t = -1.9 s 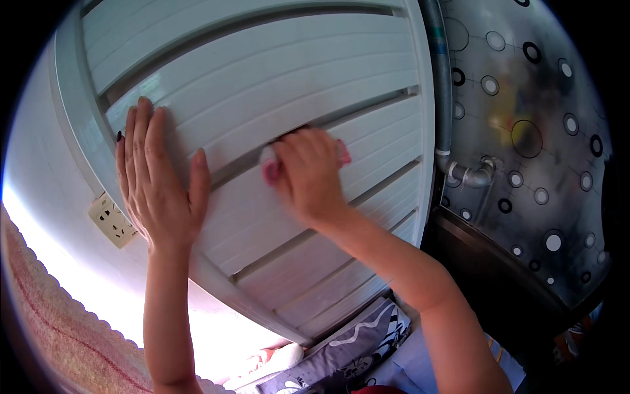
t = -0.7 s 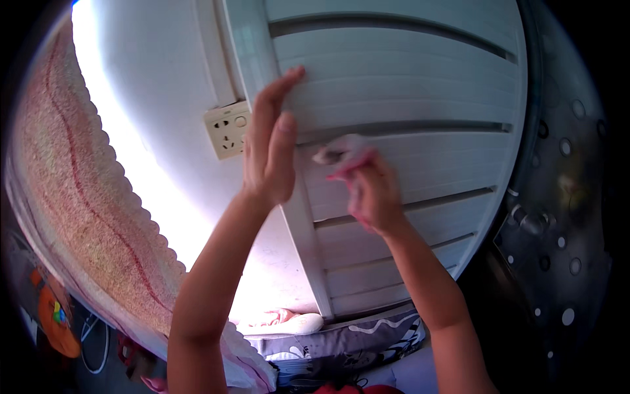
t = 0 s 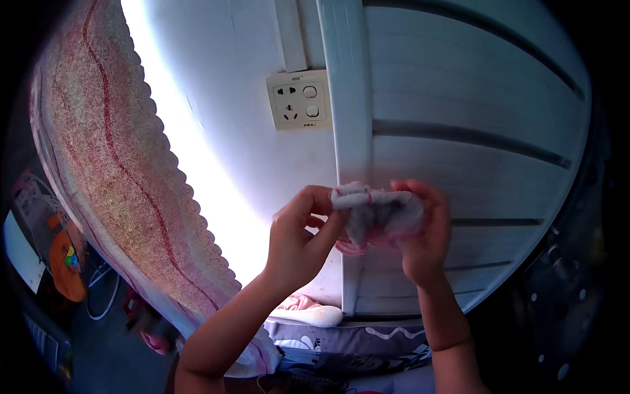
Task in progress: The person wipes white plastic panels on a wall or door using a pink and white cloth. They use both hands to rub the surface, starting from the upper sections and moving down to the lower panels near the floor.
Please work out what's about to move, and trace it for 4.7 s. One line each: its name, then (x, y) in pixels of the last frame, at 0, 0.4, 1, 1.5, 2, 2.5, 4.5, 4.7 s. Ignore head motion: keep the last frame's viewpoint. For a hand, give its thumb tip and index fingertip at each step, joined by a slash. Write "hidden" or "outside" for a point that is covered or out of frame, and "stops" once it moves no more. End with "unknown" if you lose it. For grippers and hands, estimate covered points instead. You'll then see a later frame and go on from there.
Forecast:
pink and white cloth: (376, 215) (399, 168) (478, 166) (420, 166) (380, 185) (409, 160) (498, 203) (474, 203)
left hand: (343, 212)/(341, 201) (357, 196)/(348, 162) (384, 207)/(374, 161) (378, 224)/(364, 161) (373, 226)/(359, 158) (373, 217)/(356, 158) (419, 227)/(421, 180) (421, 223)/(421, 179)
right hand: (390, 221)/(403, 184) (404, 158)/(411, 136) (477, 158)/(487, 142) (428, 167)/(447, 141) (375, 196)/(388, 167) (408, 171)/(421, 143) (492, 208)/(506, 185) (458, 205)/(476, 183)

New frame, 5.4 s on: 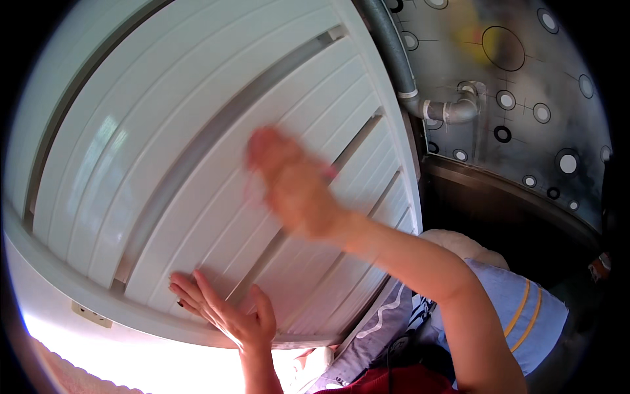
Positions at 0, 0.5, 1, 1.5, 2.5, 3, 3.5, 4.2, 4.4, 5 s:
pink and white cloth: (281, 165) (343, 48) (409, 139) (425, 131) (368, 120) (366, 101) (377, 105) (331, 195) (342, 186) (309, 236)
right hand: (268, 191)/(249, 153) (348, 67)/(343, 33) (420, 146)/(406, 130) (433, 105)/(416, 98) (375, 125)/(362, 107) (362, 101)/(356, 88) (374, 111)/(369, 99) (344, 197)/(324, 181) (352, 186)/(327, 175) (318, 229)/(295, 221)

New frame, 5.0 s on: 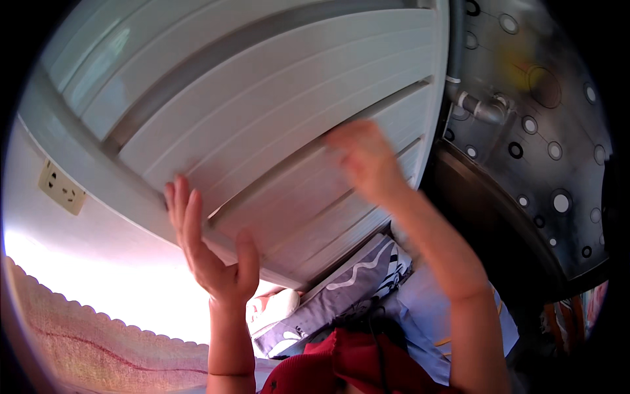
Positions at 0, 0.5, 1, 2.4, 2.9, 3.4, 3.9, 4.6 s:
pink and white cloth: (341, 156) (272, 211) (276, 208) (268, 257) (252, 242) (305, 191) (229, 191) (369, 131)
left hand: (243, 224)/(197, 182) (218, 229)/(191, 211) (205, 238)/(191, 222) (224, 278)/(231, 271) (249, 271)/(232, 261) (241, 240)/(224, 229) (224, 243)/(203, 236) (234, 246)/(209, 234)
right hand: (349, 153)/(334, 136) (267, 215)/(259, 201) (271, 202)/(265, 186) (313, 236)/(314, 230) (264, 216)/(270, 197) (300, 172)/(294, 155) (230, 224)/(217, 203) (341, 148)/(352, 118)

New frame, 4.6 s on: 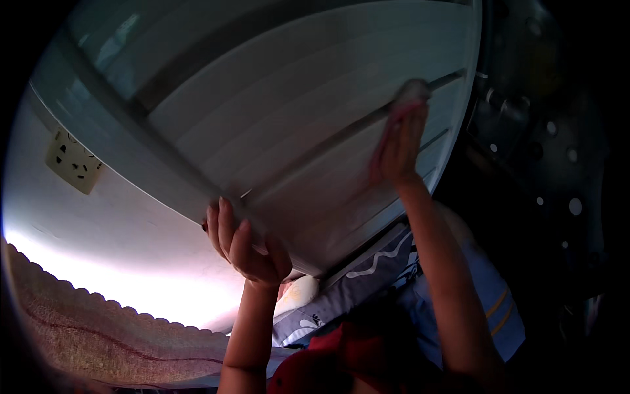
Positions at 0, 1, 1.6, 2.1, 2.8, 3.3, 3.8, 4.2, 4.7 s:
pink and white cloth: (402, 118) (304, 193) (330, 187) (346, 191) (351, 196) (361, 187) (376, 152) (302, 190) (342, 156)
left hand: (265, 231)/(241, 217) (282, 228)/(281, 215) (286, 224)/(285, 213) (283, 240)/(287, 231) (281, 236)/(290, 231) (280, 238)/(289, 233) (281, 250)/(278, 234) (305, 239)/(304, 218) (328, 181)/(329, 151)
right hand: (374, 134)/(386, 104) (296, 193)/(302, 179) (309, 207)/(312, 189) (331, 198)/(357, 171) (329, 201)/(372, 173) (343, 187)/(387, 160) (374, 143)/(371, 125) (289, 212)/(281, 193) (334, 167)/(328, 137)

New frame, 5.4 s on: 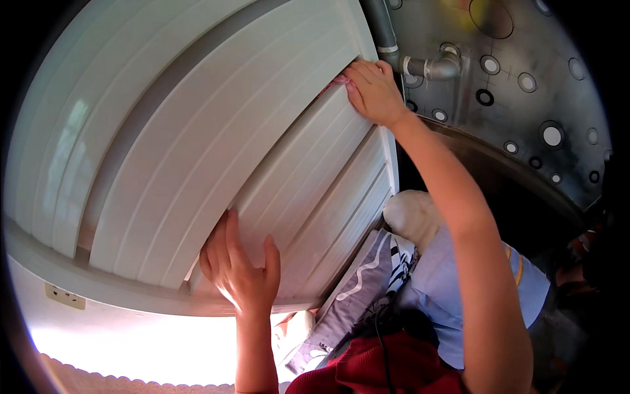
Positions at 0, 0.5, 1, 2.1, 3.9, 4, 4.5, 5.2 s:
pink and white cloth: (342, 79) (419, 115) (359, 61) (337, 163) (378, 120) (379, 123) (383, 133) (382, 145)
right hand: (348, 82)/(342, 70) (428, 92)/(432, 89) (347, 89)/(359, 59) (320, 188)/(340, 160) (373, 101)/(379, 98) (375, 104)/(381, 99) (380, 114)/(385, 108) (374, 142)/(369, 129)

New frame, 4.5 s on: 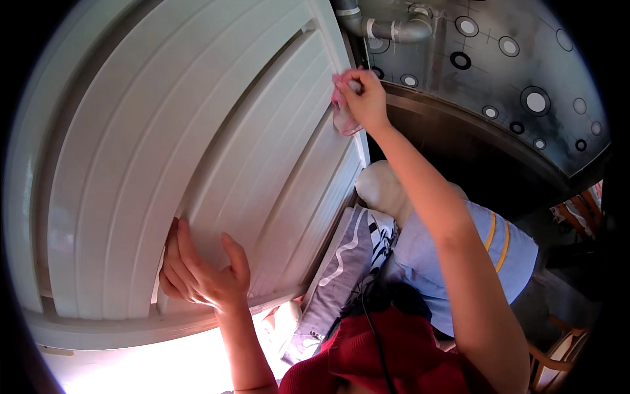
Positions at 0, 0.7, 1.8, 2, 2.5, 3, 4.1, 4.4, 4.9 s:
pink and white cloth: (345, 104) (345, 118) (319, 164) (311, 170) (244, 291) (263, 311) (291, 308) (285, 305) (254, 286)
left hand: (216, 230)/(179, 218) (218, 229)/(181, 215) (220, 240)/(180, 221) (221, 259)/(181, 239) (219, 326)/(198, 316) (232, 341)/(223, 329) (289, 312)/(281, 309) (268, 320)/(265, 315) (248, 331)/(226, 328)
right hand: (340, 84)/(345, 78) (336, 116)/(328, 102) (307, 171)/(297, 161) (304, 169)/(296, 159) (250, 295)/(237, 289) (249, 297)/(239, 295) (287, 290)/(283, 275) (302, 293)/(293, 279) (255, 302)/(249, 296)

